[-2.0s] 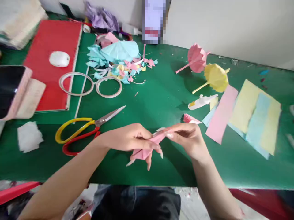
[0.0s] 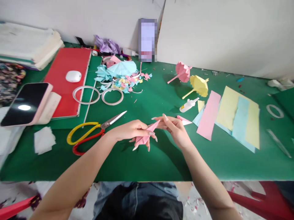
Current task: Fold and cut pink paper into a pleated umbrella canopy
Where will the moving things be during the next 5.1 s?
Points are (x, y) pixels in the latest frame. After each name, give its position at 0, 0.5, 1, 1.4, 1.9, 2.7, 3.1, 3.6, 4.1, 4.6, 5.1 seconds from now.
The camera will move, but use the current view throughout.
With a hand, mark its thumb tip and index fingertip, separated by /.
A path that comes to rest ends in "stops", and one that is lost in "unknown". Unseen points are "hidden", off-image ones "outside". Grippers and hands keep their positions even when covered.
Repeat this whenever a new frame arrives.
folded pink paper cone: (147, 134) (146, 124) (142, 116) (137, 104) (143, 106) (146, 108) stops
left hand: (154, 134)/(154, 142) (152, 127)/(147, 132) (143, 111)/(145, 107) (141, 104)/(137, 92) (147, 112)/(142, 97) (149, 116)/(143, 97) (148, 114)/(142, 96) (149, 114)/(140, 98) (148, 115)/(139, 97) (149, 115)/(140, 97) (149, 115)/(142, 97)
right hand: (163, 117)/(153, 118) (157, 120)/(155, 121) (151, 124)/(150, 128) (140, 118)/(141, 123) (143, 120)/(143, 124) (142, 124)/(145, 127) (143, 124)/(144, 125) (143, 122)/(142, 127) (142, 127)/(142, 127) stops

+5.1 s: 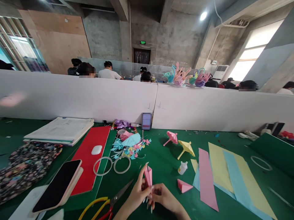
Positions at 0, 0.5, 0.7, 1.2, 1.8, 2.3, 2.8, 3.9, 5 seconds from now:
left hand: (153, 185)/(146, 165) (153, 184)/(146, 165) (153, 183)/(146, 165) (152, 183)/(146, 165) (152, 183)/(145, 165) (152, 182)/(146, 165) (152, 181)/(145, 164) (153, 181)/(145, 164) (150, 177)/(142, 162)

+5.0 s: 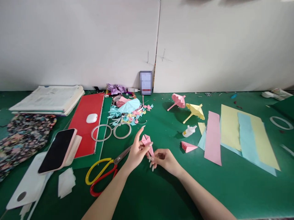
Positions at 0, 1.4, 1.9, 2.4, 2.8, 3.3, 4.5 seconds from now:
folded pink paper cone: (148, 144) (149, 144) (154, 141) (155, 141) (155, 141) (152, 144) (145, 152)
left hand: (152, 143)/(143, 128) (154, 146)/(144, 127) (158, 152)/(165, 146) (157, 153)/(165, 148) (157, 152)/(165, 146) (153, 147)/(159, 139) (124, 129)/(134, 121)
right hand: (150, 161)/(152, 160) (152, 159)/(150, 164) (155, 155)/(153, 161) (156, 156)/(151, 157) (156, 155)/(153, 161) (153, 160)/(148, 160) (146, 168)/(144, 171)

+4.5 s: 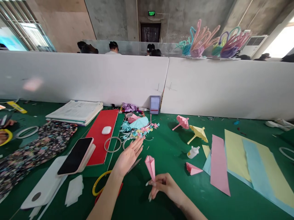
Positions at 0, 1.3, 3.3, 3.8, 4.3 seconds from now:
folded pink paper cone: (151, 167) (154, 162) (153, 142) (149, 141) (148, 151)
left hand: (135, 142)/(143, 136) (159, 162)/(165, 164) unknown
right hand: (151, 183)/(148, 187) (154, 177)/(151, 181) (149, 156)/(145, 155) (151, 155)/(151, 156) (154, 161)/(150, 159)

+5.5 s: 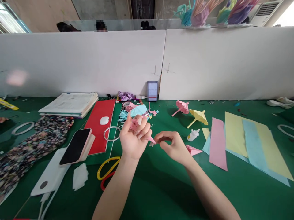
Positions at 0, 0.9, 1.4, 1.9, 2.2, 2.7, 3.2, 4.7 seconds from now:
folded pink paper cone: (142, 131) (146, 133) (145, 131) (150, 149) (150, 148) (151, 153) (151, 152) (154, 157)
left hand: (132, 114)/(138, 125) (144, 118)/(151, 131) (137, 117)/(153, 129) (159, 154)/(162, 136) (157, 150)/(158, 138) (157, 154)/(162, 145) (153, 148)/(160, 145) (158, 157)/(157, 147)
right hand: (162, 143)/(154, 145) (159, 144)/(156, 149) (160, 145)/(158, 150) (160, 161)/(155, 165) (162, 160)/(158, 164) (160, 162)/(156, 166) (163, 160)/(159, 163) (166, 156)/(160, 158)

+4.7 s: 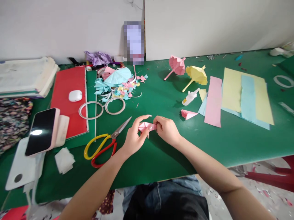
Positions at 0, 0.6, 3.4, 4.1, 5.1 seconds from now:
folded pink paper cone: (147, 127) (147, 128) (150, 135) (145, 135) (147, 134)
left hand: (151, 127)/(149, 117) (151, 129)/(149, 116) (149, 154)/(144, 135) (150, 135)/(148, 140) (55, 140)/(15, 135)
right hand: (160, 124)/(154, 127) (157, 127)/(152, 129) (155, 128)/(151, 131) (155, 127)/(152, 132) (159, 127)/(155, 132)

